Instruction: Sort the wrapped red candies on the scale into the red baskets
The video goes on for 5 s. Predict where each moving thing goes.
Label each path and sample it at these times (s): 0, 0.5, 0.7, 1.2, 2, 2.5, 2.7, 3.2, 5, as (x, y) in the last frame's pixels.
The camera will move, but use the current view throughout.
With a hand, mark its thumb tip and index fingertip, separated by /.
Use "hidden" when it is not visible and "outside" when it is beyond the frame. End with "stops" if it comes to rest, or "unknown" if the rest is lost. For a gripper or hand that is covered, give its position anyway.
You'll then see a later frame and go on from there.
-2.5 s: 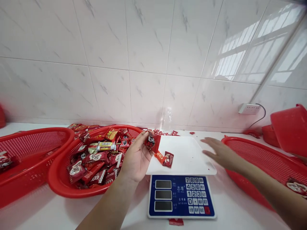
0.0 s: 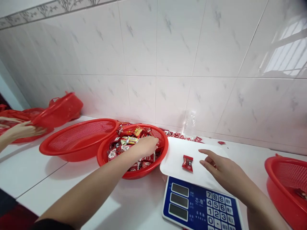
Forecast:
small dark red candy with black and white label: (188, 164) (188, 164) (188, 164) (188, 164) (188, 164) (188, 164) (198, 169) (181, 156) (182, 157)
larger red candy with gold edges: hidden (162, 139) (176, 153) (180, 160) (180, 160) (182, 159) (188, 162) (192, 166) (192, 166)
small red candy with white label: hidden hidden hidden hidden (162, 134) (191, 151) stops
left hand: (159, 149)/(158, 150) (160, 140)/(160, 142) (166, 140)/(167, 140) (155, 160)/(158, 150) (160, 141)/(156, 141) (185, 157)/(183, 144) (194, 171)/(189, 149) (182, 149)/(182, 145) (153, 143)/(150, 143)
right hand: (202, 160)/(198, 153) (203, 163)/(197, 154) (203, 164)/(198, 155) (204, 166)/(197, 156) (203, 168)/(196, 156) (202, 166)/(195, 155) (200, 166)/(194, 154) (202, 164)/(196, 153) (201, 156)/(196, 149)

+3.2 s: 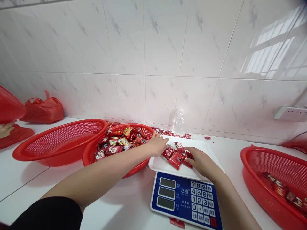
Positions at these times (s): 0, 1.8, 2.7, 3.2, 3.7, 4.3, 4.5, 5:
left hand: (170, 146)/(170, 143) (143, 143)/(140, 143) (137, 161)/(145, 152) (142, 158)/(144, 152) (140, 142)/(140, 142) (142, 136)/(142, 135) (142, 139)/(140, 141) (139, 154)/(139, 151)
right hand: (188, 159)/(182, 149) (185, 151)/(182, 145) (184, 153)/(180, 146) (184, 153)/(180, 147) (185, 153)/(181, 146) (183, 154)/(179, 148) stops

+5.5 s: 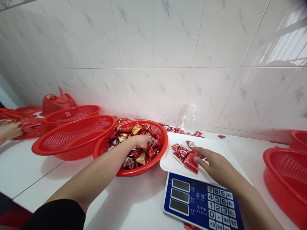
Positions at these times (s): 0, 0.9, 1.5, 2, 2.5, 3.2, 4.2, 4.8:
larger red candy with gold edges: (191, 162) (191, 162) (191, 162) (191, 162) (191, 162) (191, 162) (209, 157) (214, 166)
long gold candy packet: (141, 158) (156, 131) (208, 138) (202, 150) (209, 149) stops
small orange-red candy: hidden (147, 120) (172, 128) (175, 131) (188, 145) (196, 148) (202, 142) (202, 142)
left hand: (145, 152)/(148, 150) (153, 126)/(151, 123) (184, 129)/(176, 128) (185, 133)/(179, 131) (199, 151)/(193, 147) (173, 130)/(175, 127) (212, 156)/(211, 162) (221, 174)/(211, 180)
right hand: (197, 157)/(191, 147) (195, 153)/(189, 144) (200, 144)/(193, 138) (204, 150)/(200, 143) (195, 151)/(190, 146) (203, 147)/(200, 146) (210, 157)/(209, 172) (218, 164)/(218, 184)

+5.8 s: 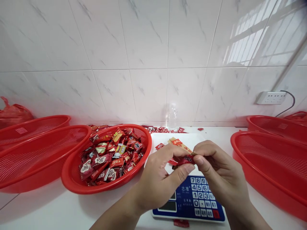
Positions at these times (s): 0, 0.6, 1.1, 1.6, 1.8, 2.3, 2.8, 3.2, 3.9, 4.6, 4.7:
larger red candy with gold edges: (186, 161) (189, 167) (192, 169) (196, 171) (198, 175) (198, 177) (198, 174) (191, 164) (186, 159) (189, 163) (190, 164)
left hand: (191, 168)/(193, 160) (194, 176)/(196, 165) (190, 176)/(197, 168) (190, 179)/(199, 167) (194, 185)/(201, 173) (194, 185)/(204, 180) (189, 185)/(197, 179) (184, 165)/(188, 161) (178, 165)/(179, 140) (189, 169)/(191, 162) (188, 170)/(193, 165)
right hand: (195, 160)/(194, 163) (200, 173)/(200, 169) (194, 177)/(196, 169) (198, 180)/(199, 168) (199, 184)/(201, 172) (206, 187)/(201, 177) (208, 184)/(204, 174) (193, 174)/(196, 165) (199, 175)/(196, 173) (193, 172)/(190, 165) (195, 172)/(194, 164)

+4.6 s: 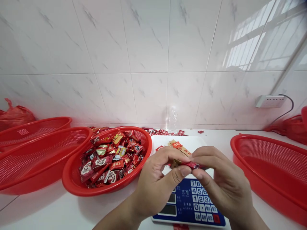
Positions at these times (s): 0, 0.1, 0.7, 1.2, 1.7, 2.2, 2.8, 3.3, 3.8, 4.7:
larger red candy with gold edges: (189, 165) (190, 166) (191, 170) (191, 172) (192, 171) (194, 172) (188, 171) stops
left hand: (189, 170)/(190, 164) (188, 172)/(192, 167) (186, 172)/(191, 169) (183, 167)/(190, 169) (185, 168)/(191, 169) (186, 168)/(191, 167) (189, 174)/(191, 172) (183, 174)/(180, 172) (183, 175)/(180, 180) (185, 175)/(184, 169)
right hand: (193, 174)/(190, 166) (195, 174)/(194, 166) (197, 175)/(194, 173) (196, 172)/(199, 170) (198, 172)/(203, 177) (201, 170)/(202, 174) (194, 175)/(192, 175) (191, 175)/(189, 174) stops

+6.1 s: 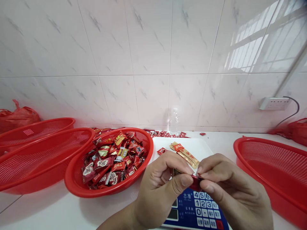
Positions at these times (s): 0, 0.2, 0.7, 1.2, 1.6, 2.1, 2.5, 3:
larger red candy with gold edges: (195, 182) (196, 184) (193, 175) (189, 166) (186, 163) (187, 163) (190, 161) (189, 162)
left hand: (191, 179)/(195, 178) (189, 178)/(193, 177) (189, 171)/(197, 169) (191, 173)/(189, 159) (182, 163)/(179, 148) (183, 162)/(181, 146) (195, 175)/(186, 145) (197, 178)/(186, 143)
right hand: (200, 184)/(205, 187) (204, 182)/(206, 188) (205, 170)/(203, 169) (199, 171)/(199, 172) (192, 170)/(197, 180) (190, 166)/(191, 181) (197, 164)/(195, 176) (199, 166)/(199, 179)

